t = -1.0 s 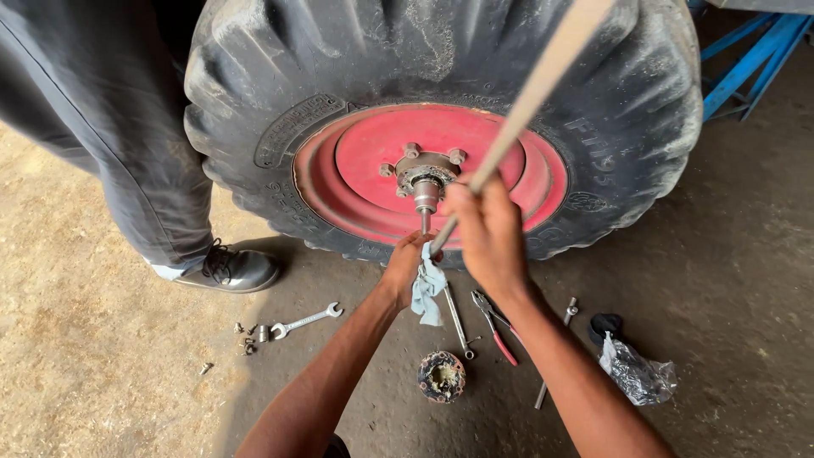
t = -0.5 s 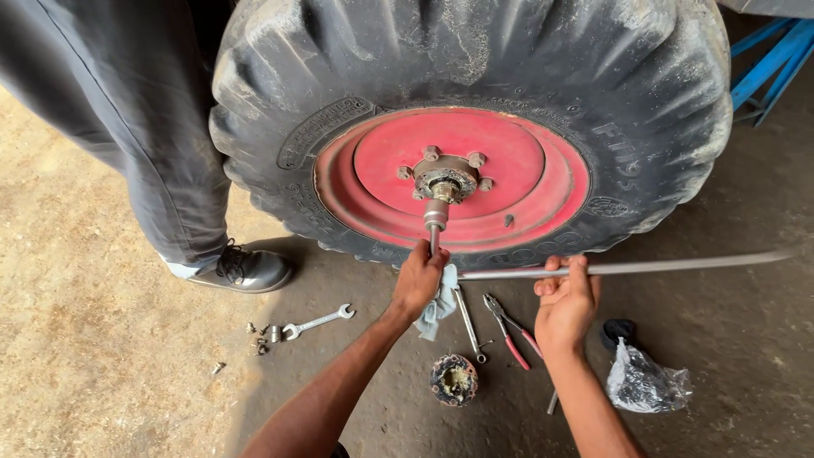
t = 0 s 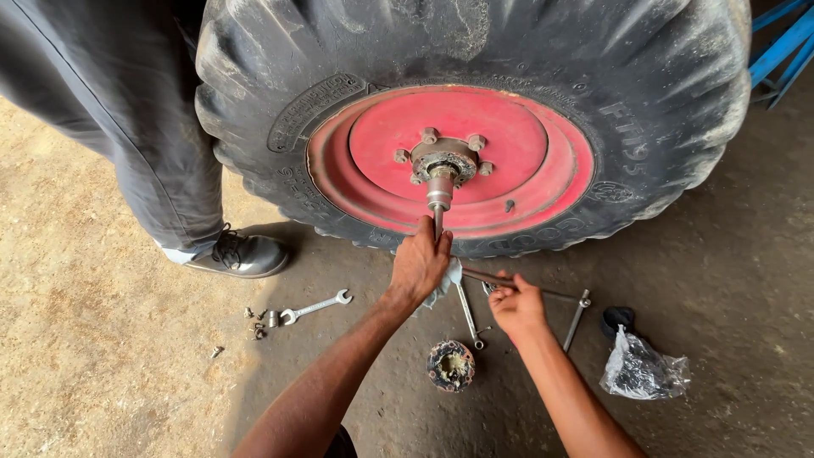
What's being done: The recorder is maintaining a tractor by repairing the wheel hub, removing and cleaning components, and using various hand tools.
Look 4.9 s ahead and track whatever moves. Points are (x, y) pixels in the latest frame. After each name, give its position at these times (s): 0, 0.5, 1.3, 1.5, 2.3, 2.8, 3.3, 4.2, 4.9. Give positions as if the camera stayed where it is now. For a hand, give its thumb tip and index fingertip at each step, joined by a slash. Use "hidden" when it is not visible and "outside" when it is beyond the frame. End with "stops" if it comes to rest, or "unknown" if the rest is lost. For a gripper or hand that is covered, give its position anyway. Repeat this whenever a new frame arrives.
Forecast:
L-shaped metal socket wrench: (499, 281) (548, 245) (466, 318) (501, 316) (621, 357) (621, 357) (621, 357) (643, 356) (584, 247)
light blue rag: (445, 281) (436, 278) (380, 344) (433, 338) (425, 241) (415, 242) (414, 242) (468, 293) (454, 343)
left hand: (448, 232)/(434, 234) (444, 219)/(439, 225) (409, 317)/(400, 317) (451, 301)/(441, 302) (404, 207)/(408, 200) (395, 205)/(402, 193) (398, 205)/(406, 192) (478, 253)/(490, 250) (494, 336)/(499, 338)
right hand: (521, 275)/(512, 277) (568, 229)/(564, 229) (494, 312)/(490, 313) (529, 311)/(524, 315) (475, 190)/(452, 198) (459, 178)/(454, 185) (462, 180)/(456, 185) (558, 304)/(577, 298) (537, 248)/(543, 245)

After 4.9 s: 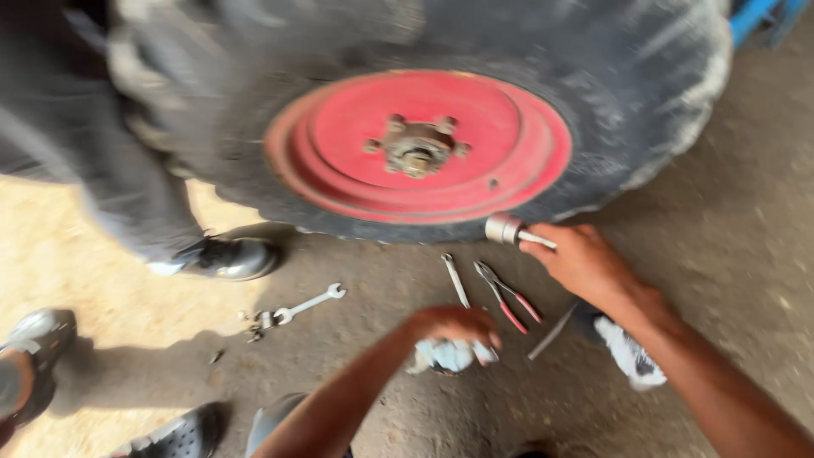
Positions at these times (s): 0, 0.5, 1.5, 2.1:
light blue rag: (448, 352) (432, 295) (375, 240) (379, 241)
greasy axle nut: (416, 163) (410, 162) (399, 161) (396, 168)
left hand: (490, 342)/(496, 343) (448, 241)/(451, 226) (354, 196)/(363, 189) (359, 197)/(367, 192)
right hand: (527, 247)/(534, 241) (309, 103)/(291, 137) (416, 156)/(417, 159) (406, 159)/(403, 169)

